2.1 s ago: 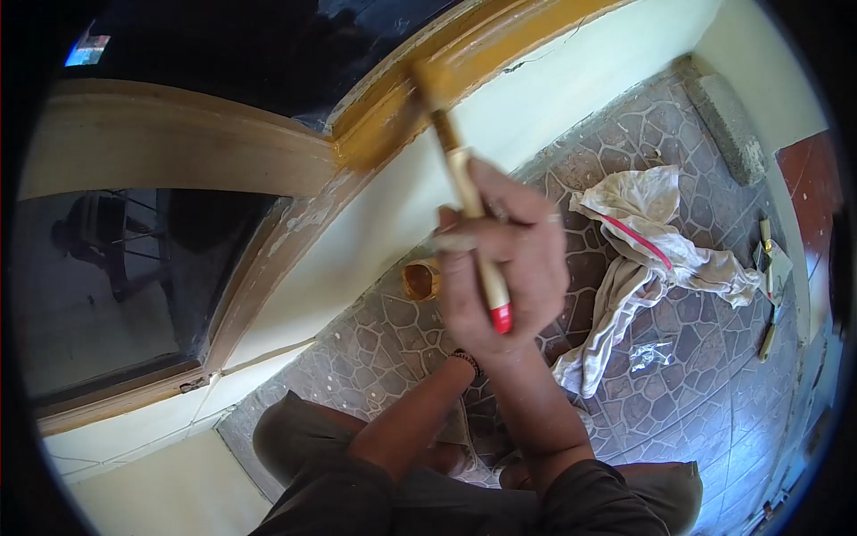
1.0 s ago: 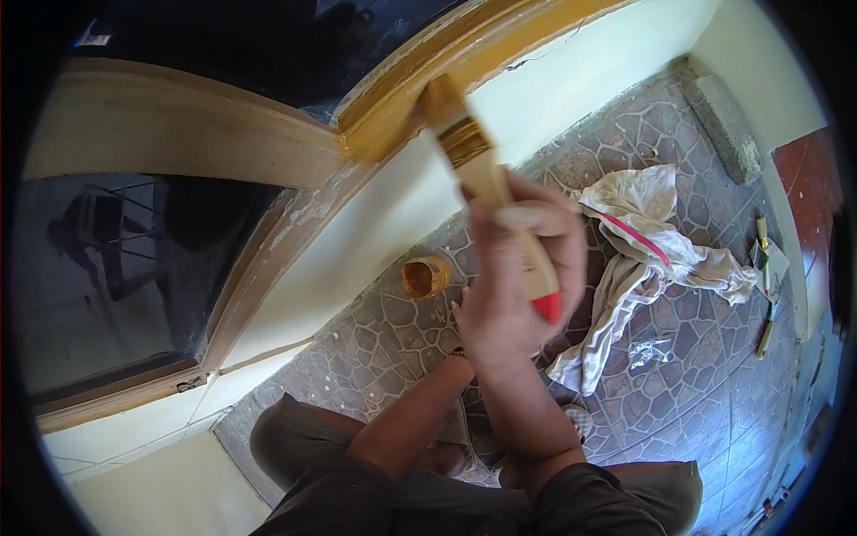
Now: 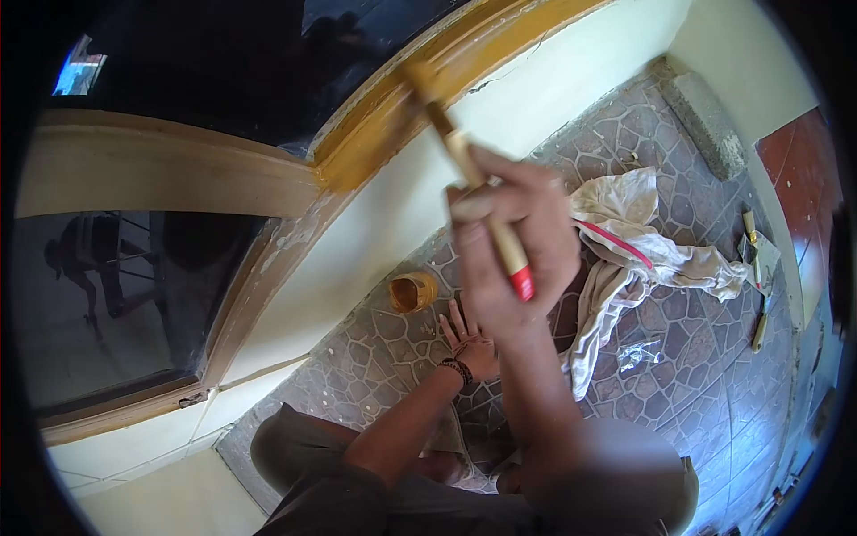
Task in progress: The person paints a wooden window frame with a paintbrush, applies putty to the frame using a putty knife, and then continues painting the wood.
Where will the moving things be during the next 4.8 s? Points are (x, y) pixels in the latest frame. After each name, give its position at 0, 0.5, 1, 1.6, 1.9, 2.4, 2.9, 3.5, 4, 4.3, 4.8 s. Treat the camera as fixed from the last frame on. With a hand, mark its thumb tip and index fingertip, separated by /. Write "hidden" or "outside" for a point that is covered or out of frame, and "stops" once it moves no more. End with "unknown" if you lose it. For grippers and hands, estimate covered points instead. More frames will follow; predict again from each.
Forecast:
paintbrush with red-tipped wooden handle: (463, 158) (449, 203) (601, 83) (589, 81) (556, 119) (533, 109) (592, 93) (494, 128) (512, 142) (590, 99) (489, 172)
right hand: (460, 199)/(469, 206) (468, 241)/(471, 238) (593, 110)/(603, 116) (596, 101)/(610, 104) (565, 136)/(581, 140) (531, 132)/(547, 135) (585, 119)/(597, 120) (503, 168)/(510, 161) (518, 178)/(527, 177) (588, 119)/(602, 118) (513, 194)/(524, 183)

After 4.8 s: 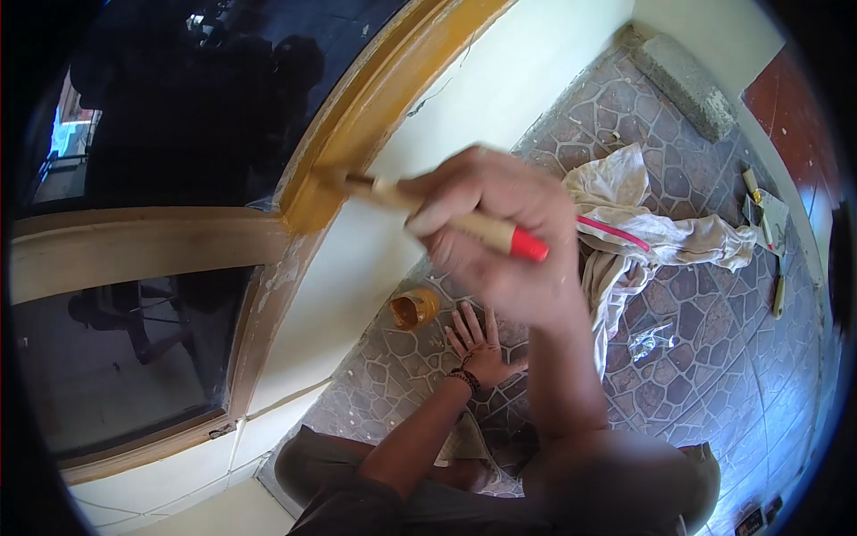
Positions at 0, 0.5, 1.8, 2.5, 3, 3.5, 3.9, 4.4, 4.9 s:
paintbrush with red-tipped wooden handle: (408, 201) (492, 84) (557, 10) outside outside outside outside outside outside
right hand: (441, 216)/(441, 205) (489, 114)/(491, 114) (558, 23)/(568, 12) outside outside outside outside outside outside

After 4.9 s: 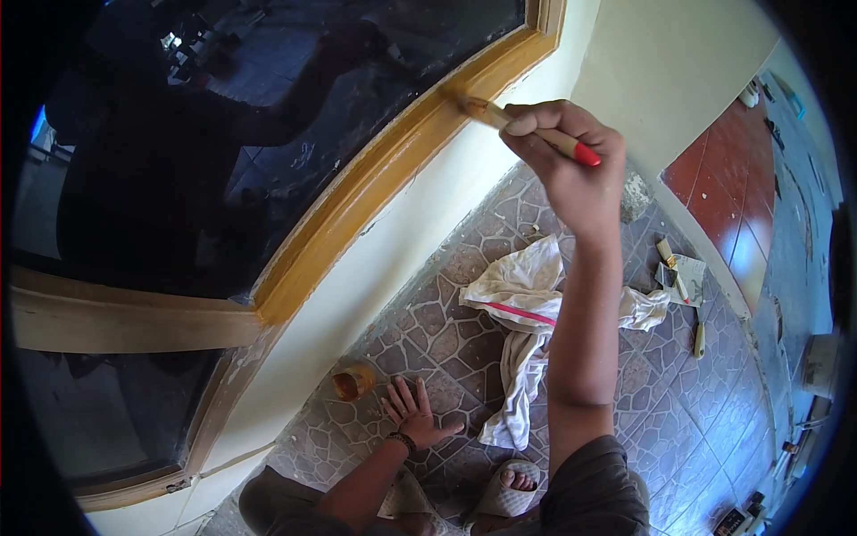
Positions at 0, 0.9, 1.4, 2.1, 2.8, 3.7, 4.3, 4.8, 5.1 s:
paintbrush with red-tipped wooden handle: (512, 122) (566, 78) (591, 63) (582, 65) (586, 57) (583, 50) (594, 100) (436, 253) (357, 306)
right hand: (522, 128)/(520, 121) (569, 83)/(570, 75) (585, 64)/(584, 63) (586, 62)/(590, 58) (591, 58)/(590, 52) (577, 55)/(577, 49) (628, 117)/(614, 100) (475, 255)/(469, 232) (381, 300)/(385, 274)

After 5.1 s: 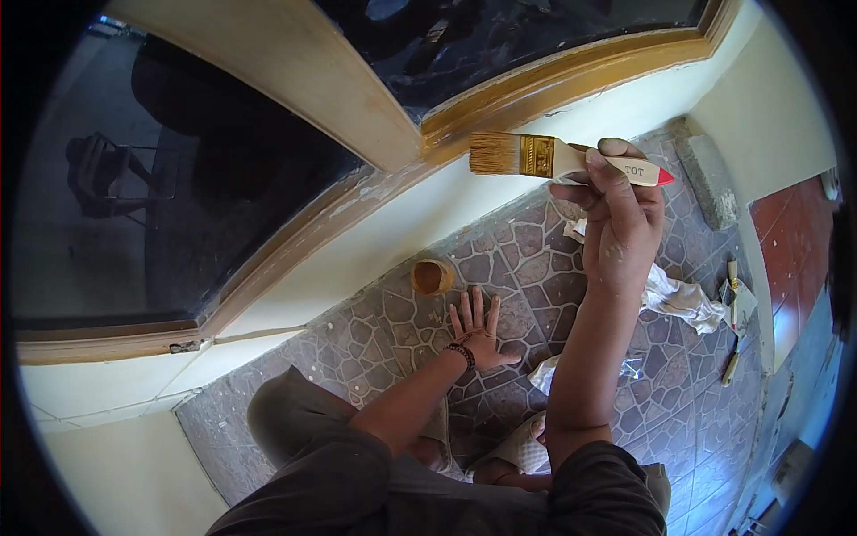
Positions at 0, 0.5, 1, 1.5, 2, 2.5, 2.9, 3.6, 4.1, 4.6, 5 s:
paintbrush with red-tipped wooden handle: (565, 159) (560, 199) (540, 152) (587, 281) (613, 285) (647, 259) (638, 252) (641, 240) (608, 233) (575, 241) (559, 209)
metal putty knife: (732, 360) (732, 360) (732, 360) (732, 360) (732, 360) (737, 347) (754, 325) (787, 271) (563, 64) (511, 84) (504, 82)
right hand: (601, 159)/(603, 142) (582, 166)/(564, 168) (530, 146)/(511, 153) (599, 259)/(598, 256) (636, 308)/(629, 296) (722, 361)/(728, 359) (702, 340)/(706, 337) (802, 326)/(802, 311) (637, 84)/(603, 52) (589, 92)/(553, 61) (585, 97)/(547, 64)

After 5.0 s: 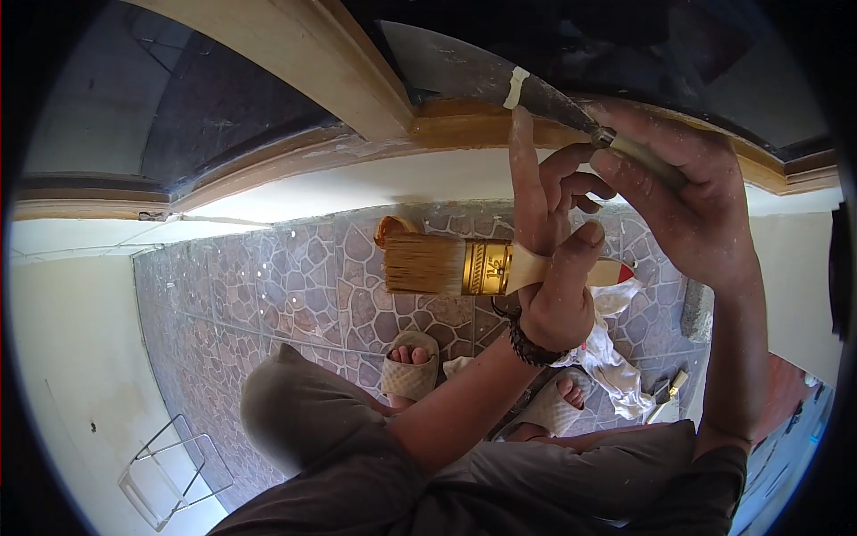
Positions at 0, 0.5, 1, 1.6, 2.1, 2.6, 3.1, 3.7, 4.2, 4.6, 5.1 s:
paintbrush with red-tipped wooden handle: (506, 268) (508, 259) (519, 262) (525, 256) (524, 253) (524, 254) (533, 256) (536, 261) stops
metal putty knife: (542, 96) (535, 102) (535, 98) (538, 102) (531, 106) (534, 102) (533, 109) (525, 114) (526, 112) stops
left hand: (598, 245)/(526, 131) (603, 232)/(608, 182) (604, 237)/(583, 164) (600, 243)/(537, 134) (595, 244)/(523, 129) (592, 242)/(510, 138) (594, 241)/(521, 131) (594, 246)/(528, 129) (609, 248)/(526, 129) (617, 253)/(528, 130) (609, 256)/(533, 143)
right hand: (603, 174)/(581, 115) (606, 166)/(583, 109) (600, 172)/(580, 115) (600, 168)/(581, 118) (592, 170)/(573, 121) (598, 172)/(578, 118) (594, 172)/(578, 124) (593, 182)/(583, 136) (594, 172)/(580, 130) (596, 168)/(580, 117) (597, 175)/(583, 128)

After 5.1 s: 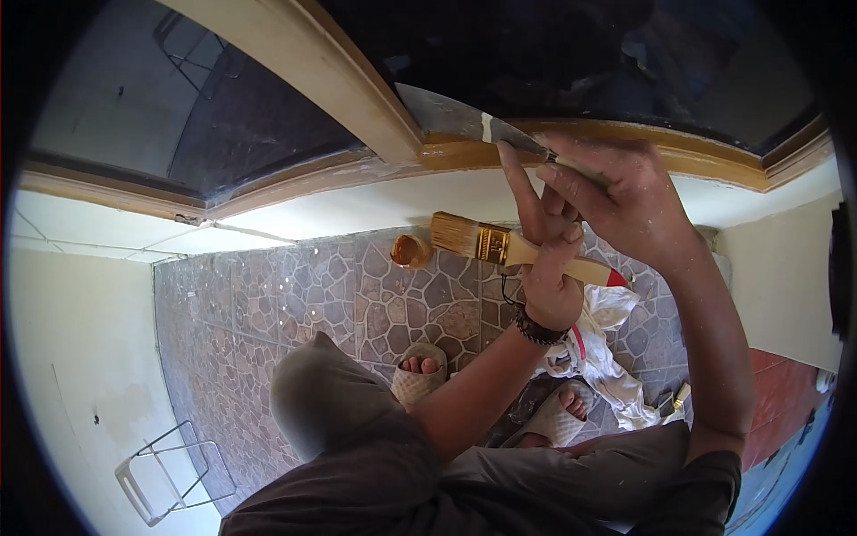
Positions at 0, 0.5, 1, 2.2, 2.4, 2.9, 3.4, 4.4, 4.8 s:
paintbrush with red-tipped wooden handle: (517, 249) (512, 246) (583, 292) (647, 294) (580, 297) (427, 231) (406, 233) (383, 270) (381, 270)
metal putty knife: (506, 133) (504, 131) (729, 273) (652, 399) (652, 399) (652, 399) hidden hidden hidden
small can of ochre paint: (410, 251) (410, 251) (410, 251) (410, 251) (410, 251) (410, 251) (406, 253) (389, 266) (388, 264)
left hand: (574, 243)/(511, 160) (571, 237)/(545, 173) (612, 278)/(620, 287) (638, 298)/(645, 295) (571, 296)/(580, 302) (413, 290)/(391, 256) (427, 266)/(406, 241) (413, 273)/(386, 248) (412, 270)/(384, 246)
right hand: (556, 177)/(543, 142) (551, 178)/(542, 145) (731, 317)/(729, 304) (643, 312)/(660, 285) (580, 309)/(579, 285) (421, 233)/(430, 223) (401, 230)/(410, 223) (387, 273)/(380, 266) (386, 273)/(376, 267)

